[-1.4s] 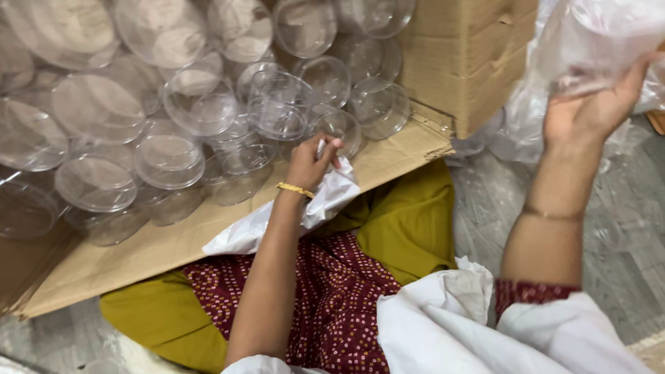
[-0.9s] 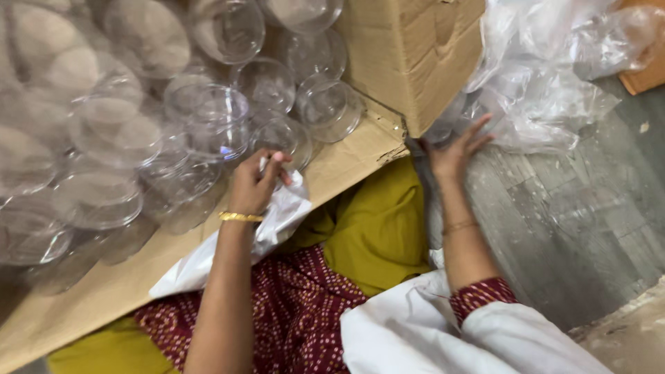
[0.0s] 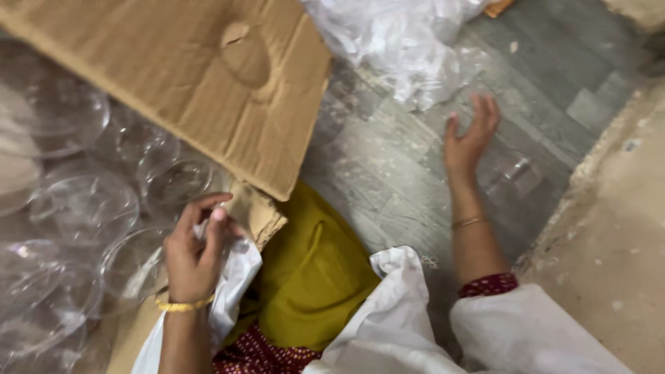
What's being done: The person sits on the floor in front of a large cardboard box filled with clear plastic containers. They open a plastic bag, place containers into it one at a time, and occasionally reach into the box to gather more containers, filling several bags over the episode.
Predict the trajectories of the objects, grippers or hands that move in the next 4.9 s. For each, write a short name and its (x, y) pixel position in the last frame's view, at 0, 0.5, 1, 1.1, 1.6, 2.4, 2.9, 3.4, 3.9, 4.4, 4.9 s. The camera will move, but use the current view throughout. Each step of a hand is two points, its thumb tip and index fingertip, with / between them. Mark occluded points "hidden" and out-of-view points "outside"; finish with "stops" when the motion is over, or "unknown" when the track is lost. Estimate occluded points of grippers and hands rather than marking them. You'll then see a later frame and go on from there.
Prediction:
white plastic bag: (231, 278) (197, 309) (206, 294) (204, 298) (208, 287) (194, 343) outside (219, 365) outside (214, 363) outside
bundle of crumpled clear bags: (405, 47) (410, 5) outside (441, 3) outside outside stops
clear round plastic container: hidden hidden hidden hidden hidden (352, 128) (189, 304) (152, 295) (128, 334) (139, 311) outside
clear round plastic container: (511, 175) (511, 175) (511, 175) (511, 175) (511, 175) (511, 175) (511, 175) (511, 175) (511, 175) (503, 175) (495, 175)
crumpled clear plastic bag: (327, 116) hidden hidden hidden hidden hidden hidden hidden (346, 179) (289, 157) (289, 157)
left hand: (220, 216)/(223, 203) (282, 213)/(205, 166) (282, 213)/(208, 167) (282, 212)/(207, 166) (284, 211)/(217, 165) (283, 196)/(212, 156) (152, 313)/(134, 281) (135, 303)/(130, 283) (139, 318)/(91, 291) (132, 303)/(134, 280) (93, 357)/(100, 334)
right hand: (449, 112)/(470, 94) (419, 18)/(438, 33) outside outside outside (393, 117)/(362, 106) (338, 151)/(332, 122) (301, 98)/(293, 94) (386, 128)/(378, 126) (401, 55)/(408, 22) (472, 158)/(506, 132)

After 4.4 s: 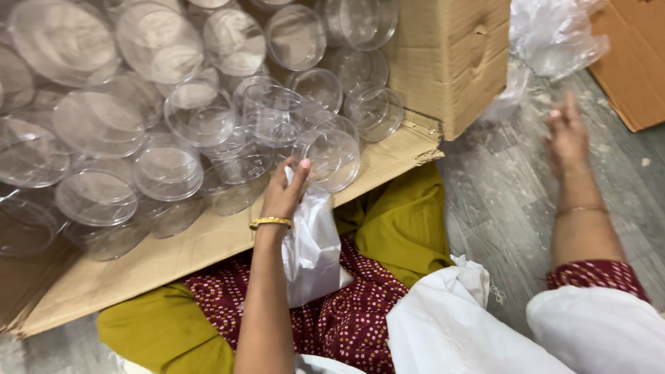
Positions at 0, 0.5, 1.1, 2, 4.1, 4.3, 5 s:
white plastic bag: (312, 244) (281, 261) (292, 259) (286, 250) (293, 208) stops
clear round plastic container: (327, 158) (280, 180) (279, 181) (279, 181) hidden hidden hidden
clear round plastic container: (596, 227) (595, 236) (329, 130) (345, 160) (364, 139) stops
left hand: (305, 164)/(298, 160) (263, 183)/(260, 180) (263, 175)/(240, 155) (214, 174)/(230, 160) unknown
right hand: (548, 113)/(562, 96) (566, 231)/(610, 222) (348, 119)/(358, 74) (347, 124)/(340, 106) (295, 158)/(305, 165) (296, 159)/(299, 163) (295, 160)/(297, 162)

